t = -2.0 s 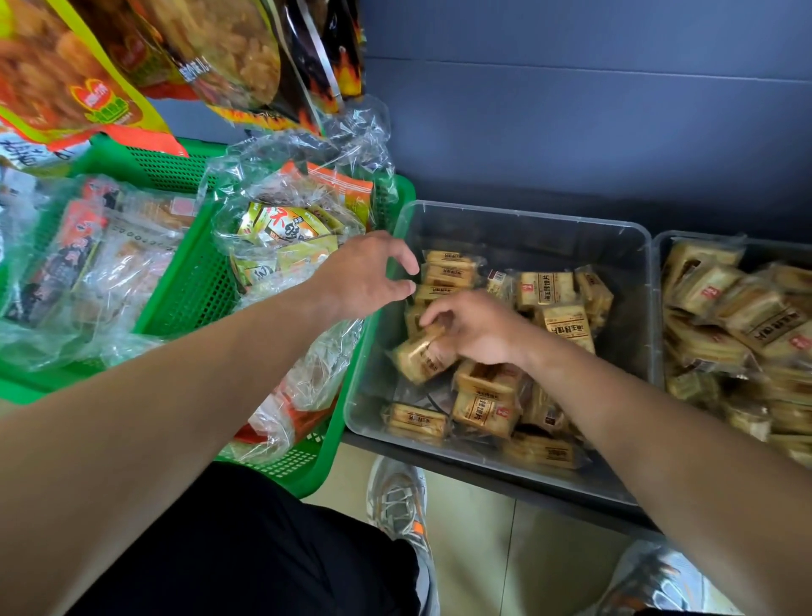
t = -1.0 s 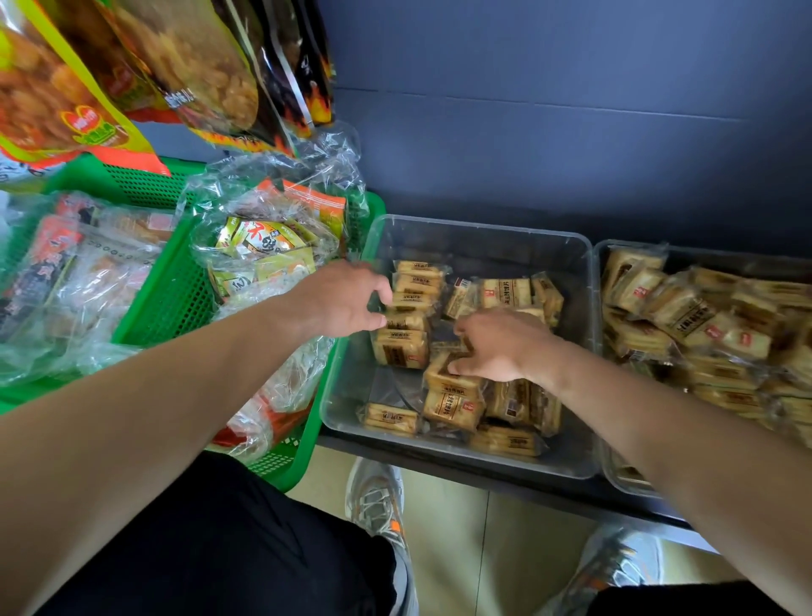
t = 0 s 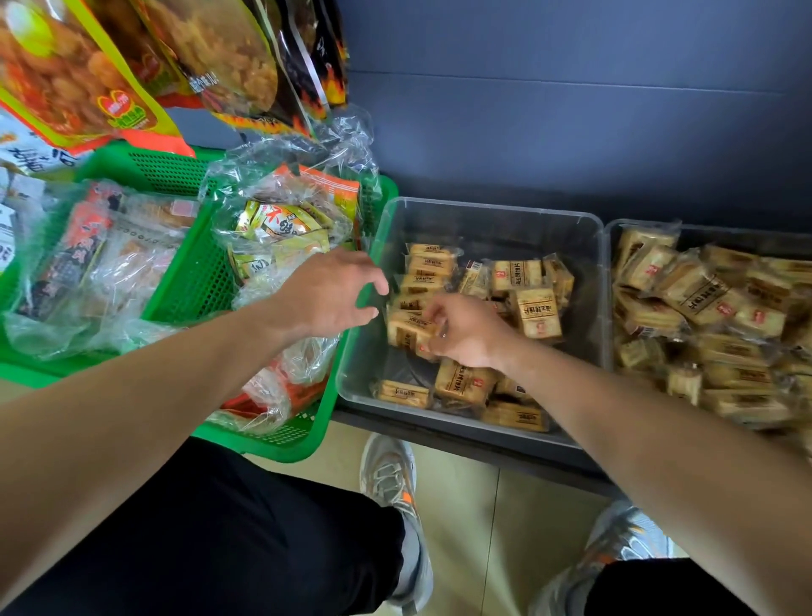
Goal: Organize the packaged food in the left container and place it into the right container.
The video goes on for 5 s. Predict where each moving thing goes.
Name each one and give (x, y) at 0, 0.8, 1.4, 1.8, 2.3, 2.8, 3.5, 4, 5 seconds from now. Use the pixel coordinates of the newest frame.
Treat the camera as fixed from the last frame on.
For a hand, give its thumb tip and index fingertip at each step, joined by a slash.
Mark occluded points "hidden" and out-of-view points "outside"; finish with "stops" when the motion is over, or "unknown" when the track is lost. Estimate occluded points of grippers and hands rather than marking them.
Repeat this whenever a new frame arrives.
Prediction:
tan wrapped cracker packet: (412, 331) (400, 350) stops
tan wrapped cracker packet: (464, 382) (464, 382) (464, 382) (460, 379) (417, 355) (403, 368) stops
tan wrapped cracker packet: (537, 312) (537, 312) (537, 312) (537, 312) (537, 312) (537, 312) (541, 318) (603, 260) (539, 268)
tan wrapped cracker packet: hidden (485, 319) (485, 319) (485, 319) (485, 319) (485, 319) (502, 315) (506, 323) (432, 270)
left hand: (380, 307)/(385, 288) (386, 305)/(387, 294) (388, 302)/(389, 292) (390, 301)/(391, 291) (391, 306)/(392, 298) (390, 312)/(392, 302) (491, 327)/(495, 287) (511, 341)/(499, 297) (429, 267)/(433, 241)
right hand: (427, 350)/(422, 325) (402, 401)/(401, 377) (414, 361)/(407, 358) (456, 386)/(465, 355) (423, 361)/(414, 336) (413, 378)/(417, 369) (544, 333)/(534, 291) (592, 275)/(598, 257) (537, 257)/(535, 242)

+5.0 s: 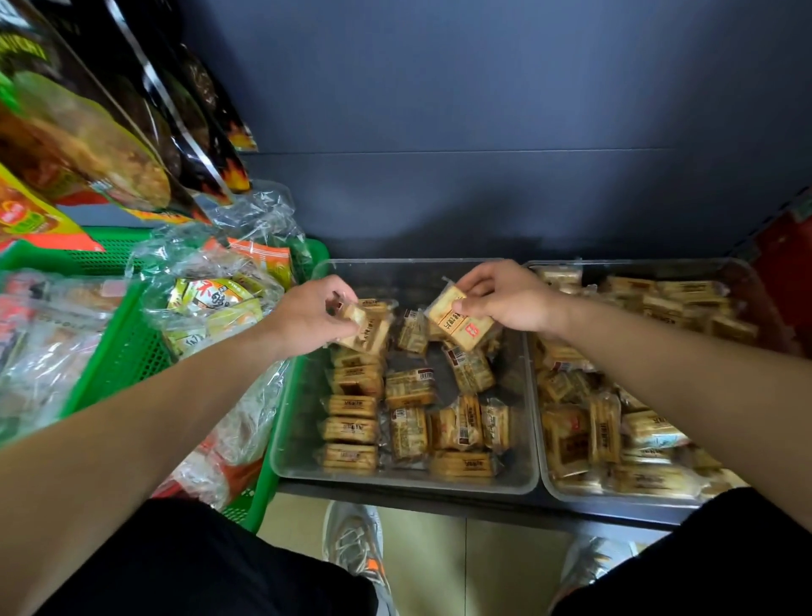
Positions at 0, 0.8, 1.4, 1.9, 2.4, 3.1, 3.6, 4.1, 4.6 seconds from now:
tan wrapped cracker packet: (459, 316) (486, 303) (482, 303) (469, 299) (435, 303) (411, 314) hidden hidden hidden
tan wrapped cracker packet: (365, 326) (342, 382) (342, 382) (342, 382) (342, 382) (355, 329) (406, 305) (418, 289) (413, 310)
tan wrapped cracker packet: (449, 320) (449, 320) (449, 355) (423, 360) stops
tan wrapped cracker packet: hidden hidden hidden (406, 408) (405, 428) stops
left hand: (356, 327)/(358, 302) (430, 349)/(427, 297) (424, 355)/(429, 317) (411, 406)/(424, 382) (362, 351)/(352, 327) (355, 325)/(357, 306) (405, 305)/(408, 282) (404, 299)/(407, 267) (362, 321)/(370, 307)
right hand: (455, 307)/(453, 292) (473, 297)/(478, 276) (470, 298)/(476, 279) (464, 296)/(462, 277) (444, 309)/(439, 289) (420, 319)/(418, 311) (430, 305)/(419, 270) (434, 311)/(428, 286) (419, 319)/(411, 304)

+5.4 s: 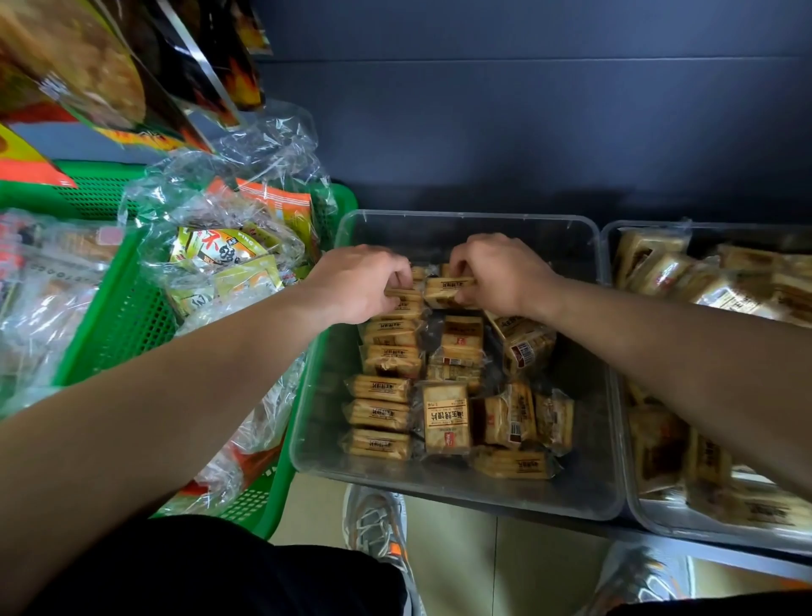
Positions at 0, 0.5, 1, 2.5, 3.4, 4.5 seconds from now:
tan wrapped cracker packet: (462, 334) (459, 333) (464, 352) (448, 306) (459, 330) (459, 330)
cracker packet with green label: (454, 371) (454, 371) (454, 371) (454, 371) (457, 369) (464, 290)
left hand: (401, 300)/(409, 282) (417, 311)/(436, 281) (419, 311)/(436, 284) (418, 314)/(431, 284) (432, 324)/(446, 305) (451, 309)/(457, 280)
right hand: (455, 296)/(450, 274) (465, 337)/(464, 326) (451, 347)/(466, 315) (463, 323)/(441, 282) (468, 376)/(463, 348) (484, 273)/(481, 294)

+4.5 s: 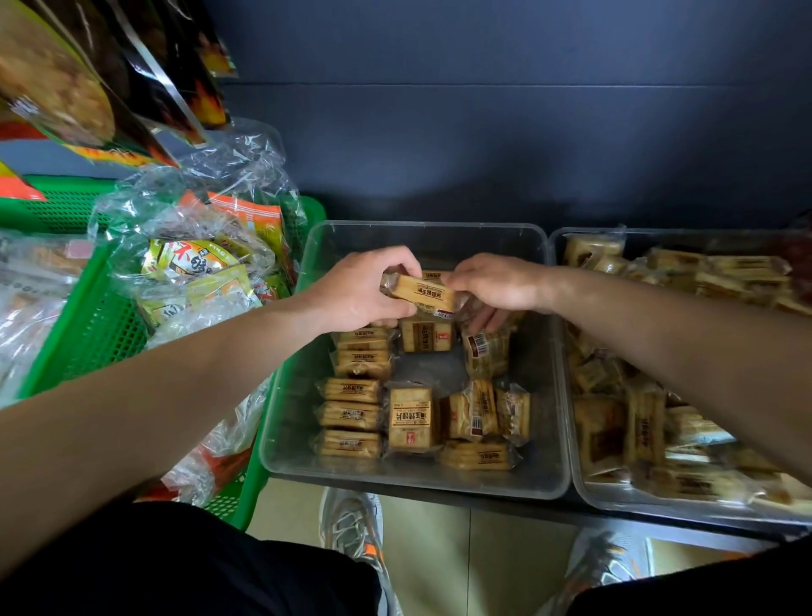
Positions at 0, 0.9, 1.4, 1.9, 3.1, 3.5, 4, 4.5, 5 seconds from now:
cracker packet with green label: (425, 293) (426, 349) (422, 313) (490, 300) (775, 441) (747, 453) (738, 442) (732, 450) (720, 468)
tan wrapped cracker packet: hidden hidden hidden hidden (719, 494) (719, 494) (719, 494) (719, 494) (684, 478)
left hand: (414, 312)/(419, 284) (425, 364)/(420, 312) (414, 334)/(426, 293) (477, 349)/(491, 329) (771, 459)/(752, 404) (734, 472)/(734, 430) (666, 459)/(678, 448) (670, 488)/(640, 478) (655, 418)/(645, 428)
right hand: (444, 277)/(443, 297) (451, 326)/(444, 313) (459, 325)/(441, 309) (525, 333)/(531, 268) outside (800, 437)/(782, 416) (765, 460)/(771, 414) (742, 445)/(765, 436) (737, 448)/(777, 442)

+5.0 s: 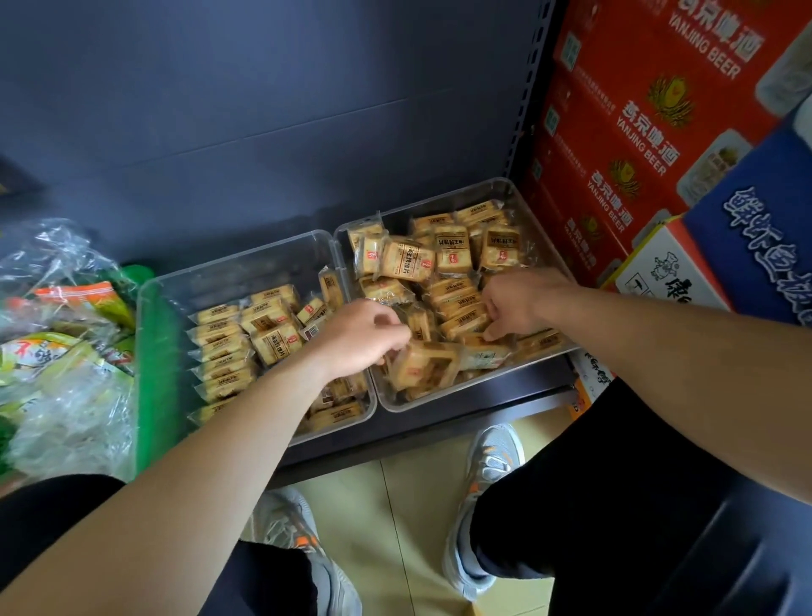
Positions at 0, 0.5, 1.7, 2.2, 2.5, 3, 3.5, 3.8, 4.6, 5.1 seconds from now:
tan wrapped cracker packet: (425, 366) (404, 353) (259, 260) (257, 339) (277, 339) (269, 361) stops
tan wrapped cracker packet: (407, 262) (407, 262) (418, 237) (329, 273) (326, 286) (301, 296) (277, 351) (282, 360) (282, 361) (256, 325)
left hand: (406, 336)/(404, 345) (379, 319)/(379, 326) (272, 280)/(259, 263) (249, 347)/(252, 319) (281, 339)/(285, 319) (266, 320)/(264, 300) (265, 359)/(266, 331) (273, 370)/(273, 341) (269, 370)/(274, 341) (247, 342)/(240, 316)
right hand: (481, 336)/(501, 323) (413, 352)/(409, 324) (415, 236)/(420, 211) (323, 276)/(321, 246) (320, 292)/(303, 266) (301, 298)/(296, 275) (300, 285)/(302, 274) (306, 293)/(304, 284) (303, 303)/(304, 295) (257, 330)/(249, 324)

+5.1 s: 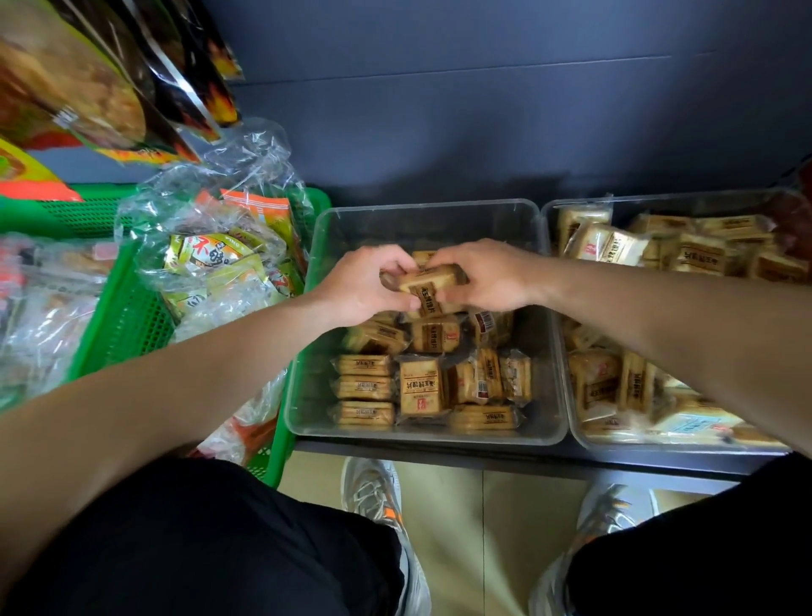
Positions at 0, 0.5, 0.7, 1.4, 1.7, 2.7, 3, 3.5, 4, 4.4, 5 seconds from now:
tan wrapped cracker packet: (420, 386) (420, 386) (420, 386) (420, 386) (420, 386) (454, 324) (477, 302) (457, 323) (459, 326) (425, 317) (423, 359)
tan wrapped cracker packet: hidden hidden hidden hidden hidden (423, 392) (424, 391) (426, 393) (423, 389) (351, 302) (360, 300)
tan wrapped cracker packet: (429, 288) (423, 304) stops
left hand: (420, 306)/(418, 274) (376, 334)/(382, 327) (383, 334)/(387, 326) (408, 340)/(390, 336) (401, 349)/(394, 347) (407, 321)/(406, 306) (405, 375)/(415, 357) (414, 391)/(421, 362) (414, 392)/(422, 366) (355, 288)/(351, 277) (357, 295)/(351, 271)
right hand: (439, 297)/(428, 287) (443, 338)/(440, 318) (435, 342)/(433, 329) (433, 347)/(442, 337) (427, 346)/(429, 329) (439, 320)/(430, 295) (475, 302)/(465, 276) (461, 328)/(441, 301) (463, 326)/(450, 307) (435, 330)/(435, 304) (435, 370)/(424, 345)

